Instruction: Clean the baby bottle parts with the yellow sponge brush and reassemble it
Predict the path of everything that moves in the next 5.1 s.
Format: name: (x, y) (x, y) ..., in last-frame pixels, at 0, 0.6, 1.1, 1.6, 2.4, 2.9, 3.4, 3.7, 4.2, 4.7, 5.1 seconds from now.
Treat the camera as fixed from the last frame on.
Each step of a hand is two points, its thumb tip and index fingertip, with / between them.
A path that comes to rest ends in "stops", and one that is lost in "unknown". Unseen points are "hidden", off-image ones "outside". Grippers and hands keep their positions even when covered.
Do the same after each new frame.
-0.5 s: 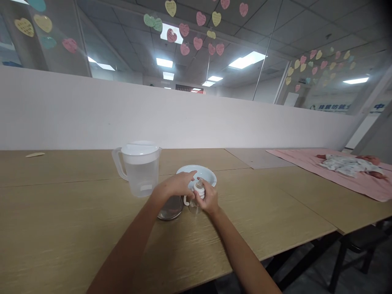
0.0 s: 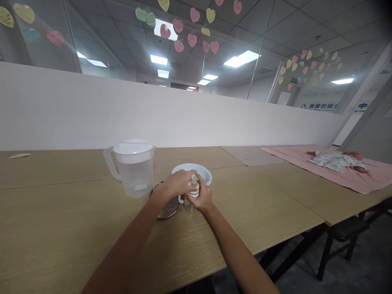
clear dome bottle cap: hidden hidden hidden hidden hidden hidden (157, 193) (159, 192) (190, 172) (191, 179) (193, 180)
left hand: (195, 189)/(196, 182) (195, 190)/(193, 178) (194, 196)/(198, 178) (196, 186)/(192, 168) (196, 189)/(195, 171) (191, 190)/(196, 171) (163, 193)/(166, 179) (159, 189)/(164, 176) (189, 176)/(193, 164) (193, 180)/(196, 177) (194, 181)/(197, 177)

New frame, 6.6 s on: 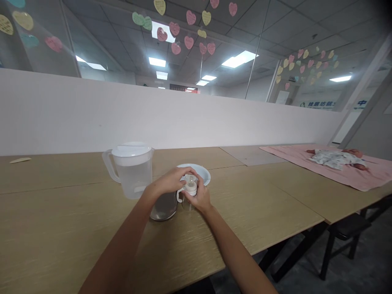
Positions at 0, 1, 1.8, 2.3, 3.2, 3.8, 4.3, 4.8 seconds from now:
left hand: (186, 182)/(198, 178) (188, 182)/(198, 178) (185, 183)/(197, 177) (185, 182)/(197, 177) (185, 183)/(200, 177) (187, 183)/(200, 178) (194, 184)/(193, 179) (197, 184)/(193, 177)

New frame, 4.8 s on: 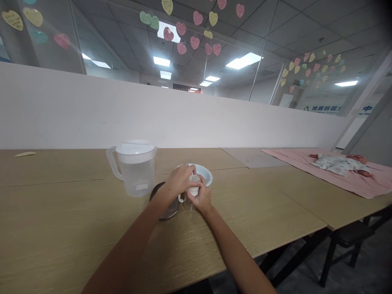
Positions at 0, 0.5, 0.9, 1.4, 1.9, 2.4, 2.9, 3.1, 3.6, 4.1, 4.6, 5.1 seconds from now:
clear dome bottle cap: (194, 179) (194, 179) (194, 179) (192, 180) (193, 180) (185, 171) (189, 177) hidden hidden hidden hidden hidden
left hand: (200, 184)/(195, 177) (197, 184)/(196, 177) (195, 184)/(197, 175) (194, 189)/(192, 184) (195, 185)/(192, 181) (181, 176)/(187, 167) (182, 185)/(193, 179) (185, 187)/(195, 181) (186, 185)/(193, 185) (191, 177)/(195, 181) (190, 191)/(192, 188) (197, 190)/(188, 189)

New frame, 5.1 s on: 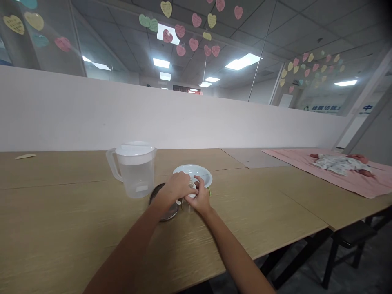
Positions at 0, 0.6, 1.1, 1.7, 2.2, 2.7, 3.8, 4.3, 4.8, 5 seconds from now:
white screw collar ring: (192, 191) (193, 188) (194, 183) (189, 165) (199, 168) (191, 169) (187, 170) stops
clear silicone nipple: (192, 184) (193, 180) (193, 177) (187, 160) (198, 164) (191, 164) (187, 165) stops
thin straw with white weight: hidden hidden hidden (191, 184) (198, 184) (195, 182) hidden (206, 177) (203, 180) hidden
left hand: (197, 191)/(188, 190) (191, 193)/(193, 180) (196, 188)/(196, 170) (194, 169)/(191, 155) (200, 174)/(203, 163) (194, 173)/(194, 168) (191, 174)/(188, 167) (191, 175)/(188, 169) stops
right hand: (186, 194)/(194, 177) (186, 193)/(195, 176) (186, 192)/(195, 177) (186, 191)/(191, 184) (194, 182)/(192, 183) (191, 183)/(194, 175) unknown

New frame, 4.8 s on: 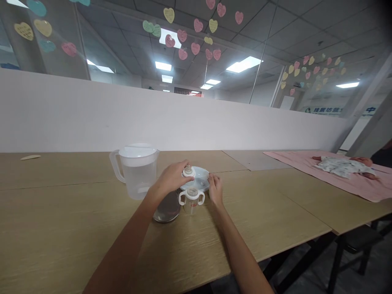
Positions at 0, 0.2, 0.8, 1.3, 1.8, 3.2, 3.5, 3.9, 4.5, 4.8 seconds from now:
white screw collar ring: (189, 172) (189, 174) (205, 182) (207, 186) (210, 184) (207, 182) (204, 184) (203, 184) hidden hidden
clear silicone nipple: (189, 168) (189, 169) (203, 179) (206, 182) (210, 179) (189, 182) (189, 181) hidden hidden hidden
left hand: (193, 178)/(191, 172) (193, 179)/(190, 172) (207, 188)/(204, 183) (209, 190)/(207, 188) (211, 188)/(207, 185) (184, 185)/(191, 182) (185, 182)/(191, 177) (176, 166)/(179, 152) (133, 148)/(116, 147) (152, 157)/(121, 144)
right hand: (211, 176)/(207, 176) (208, 177)/(203, 178) (204, 188)/(207, 177) (202, 189)/(207, 180) (205, 187)/(212, 177) (202, 181)/(208, 178) (201, 184)/(204, 182) (201, 184)/(203, 185) stops

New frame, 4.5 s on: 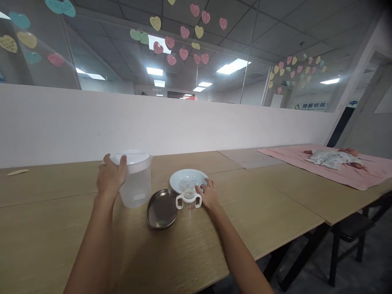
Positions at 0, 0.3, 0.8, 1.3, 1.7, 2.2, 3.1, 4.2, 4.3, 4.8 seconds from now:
clear plastic pitcher with white lid: (133, 179) (134, 177) (142, 174) (151, 164) (154, 161) (155, 161) (147, 156) (149, 166) (155, 166) (153, 166)
left hand: (125, 157)/(107, 156) (145, 164)/(113, 153) (152, 167)/(131, 148) (166, 166)/(149, 142) (169, 171)/(160, 145) (172, 172)/(167, 148) (169, 167)/(171, 149) (171, 178)/(172, 148) (174, 181)/(176, 150) (177, 181)/(182, 153)
right hand: (197, 186)/(199, 190) (197, 185)/(199, 189) (206, 180)/(205, 181) (209, 180)/(205, 182) (210, 180)/(205, 182) (210, 180)/(205, 182) (207, 184)/(201, 185) (200, 187)/(200, 198) stops

